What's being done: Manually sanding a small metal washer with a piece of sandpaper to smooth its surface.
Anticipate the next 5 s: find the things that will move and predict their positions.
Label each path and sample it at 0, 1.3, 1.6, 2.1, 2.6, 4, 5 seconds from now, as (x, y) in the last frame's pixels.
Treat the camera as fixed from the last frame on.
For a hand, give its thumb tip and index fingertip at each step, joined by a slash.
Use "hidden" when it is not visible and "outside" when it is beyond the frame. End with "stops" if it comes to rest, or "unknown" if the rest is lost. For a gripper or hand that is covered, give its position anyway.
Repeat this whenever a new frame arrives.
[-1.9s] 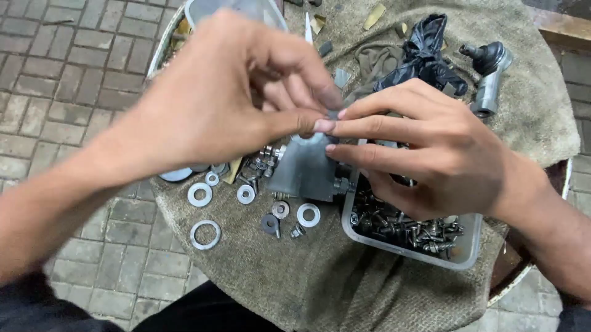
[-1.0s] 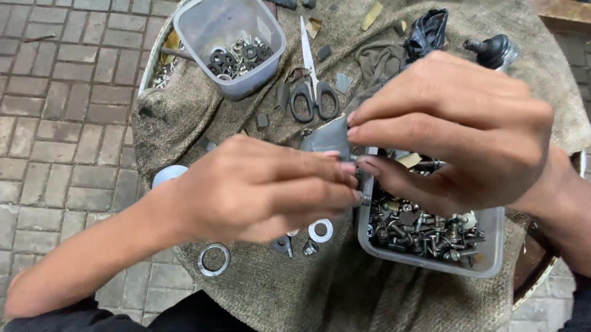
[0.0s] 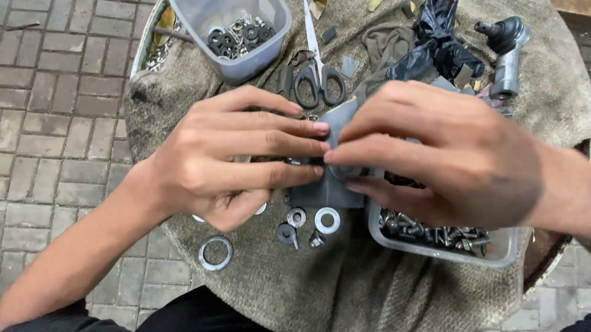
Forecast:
gray sandpaper sheet: (329, 160) (341, 157) (340, 159) (333, 156) (332, 159) stops
flat metal washer: (344, 166) (357, 155) (357, 151) (346, 151) (344, 145) (337, 169) (338, 146)
left hand: (269, 161)/(314, 175) (293, 176)/(336, 181) (277, 172)/(331, 186) (259, 180)/(322, 184) (264, 186)/(328, 199) (325, 208)/(349, 117) (322, 207)/(345, 111)
right hand: (352, 188)/(333, 157) (354, 177)/(348, 146) (353, 169)/(352, 141) (339, 171)/(340, 144) (339, 163)/(342, 134) (340, 191)/(333, 154) (340, 169)/(338, 132)

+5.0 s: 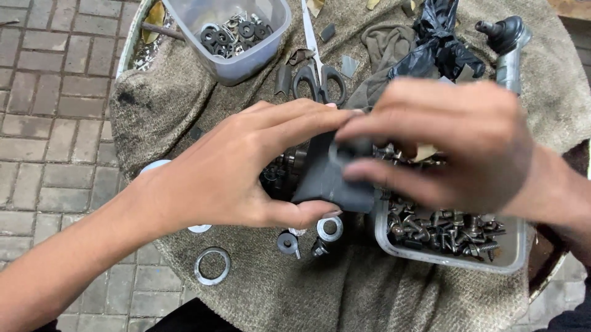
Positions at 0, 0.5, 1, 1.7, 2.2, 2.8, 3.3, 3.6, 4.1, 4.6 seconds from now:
flat metal washer: (346, 152) (345, 189) (354, 172) (351, 174) (349, 174) (352, 171) (353, 167) (354, 156) (351, 168) (350, 172)
right hand: (349, 177)/(345, 137) (348, 214)/(337, 176) (363, 194)/(342, 164) (353, 197)/(335, 166) (378, 188)/(339, 173) (359, 190)/(352, 149) (356, 187)/(356, 160) (358, 176)/(356, 145) (353, 186)/(356, 160) (351, 191)/(355, 170)

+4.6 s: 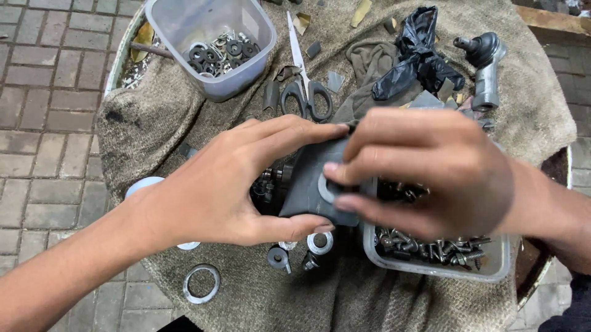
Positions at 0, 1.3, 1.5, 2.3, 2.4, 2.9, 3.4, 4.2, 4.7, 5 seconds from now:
flat metal washer: (335, 186) (334, 198) (339, 168) (329, 186) (329, 187) (342, 179) (336, 185) (336, 201) (335, 200) (330, 207)
right hand: (337, 205)/(340, 184) (333, 214)/(334, 193) (341, 183)/(343, 167) (348, 204)/(317, 178) (348, 203)/(322, 178) (343, 198)/(327, 180) (338, 211)/(325, 190) (337, 222)/(325, 209) (344, 227)/(318, 206) (351, 237)/(317, 211)

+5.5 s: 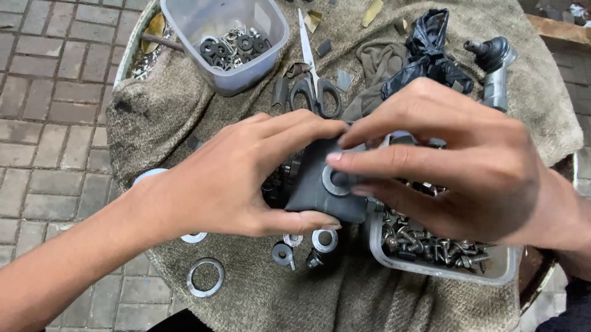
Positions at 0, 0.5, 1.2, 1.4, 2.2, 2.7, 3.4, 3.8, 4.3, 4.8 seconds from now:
flat metal washer: (339, 179) (344, 183) (347, 181) (351, 154) (349, 169) (345, 193) (353, 158) (347, 178) (351, 149) (346, 158)
right hand: (357, 188)/(336, 163) (360, 199)/(334, 175) (355, 209)/(341, 187) (356, 171)/(343, 159) (349, 197)/(344, 178) (377, 228)/(331, 203) (351, 185)/(345, 166) (357, 197)/(336, 189) (355, 166)/(339, 155) (349, 168)/(335, 162)

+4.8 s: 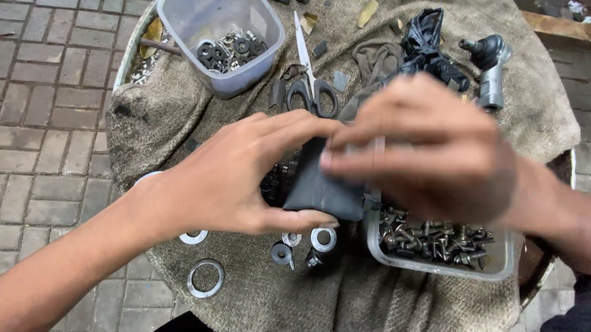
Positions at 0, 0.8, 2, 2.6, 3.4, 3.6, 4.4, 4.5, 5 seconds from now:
flat metal washer: (342, 158) (333, 190) (344, 168) (341, 189) (348, 158) (343, 167) (340, 201) (344, 153) (335, 194)
right hand: (344, 167)/(330, 162) (362, 220)/(330, 204) (345, 201)/(340, 180) (359, 212)/(334, 201) (351, 180)/(335, 165) (361, 182)/(332, 172) (384, 226)/(329, 212) (355, 165)/(340, 163) (403, 248)/(331, 203)

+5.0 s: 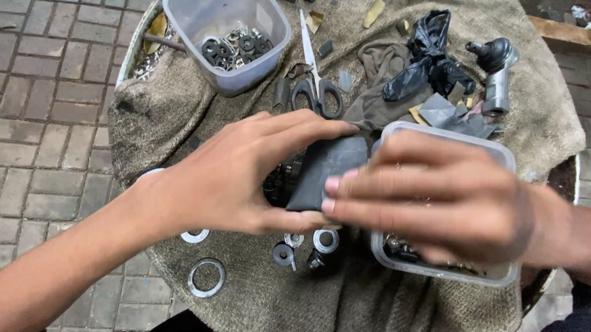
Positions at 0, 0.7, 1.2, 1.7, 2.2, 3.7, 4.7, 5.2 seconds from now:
flat metal washer: (342, 196) (351, 178) (347, 174) (349, 162) (350, 168) (352, 174) (347, 161) (350, 168)
right hand: (412, 254)/(336, 205) (402, 220)/(347, 197) (363, 197)/(346, 178) (352, 189)/(342, 167) (352, 193)/(348, 179) (349, 192)/(337, 174) (348, 176)/(352, 159) (350, 189)/(340, 170)

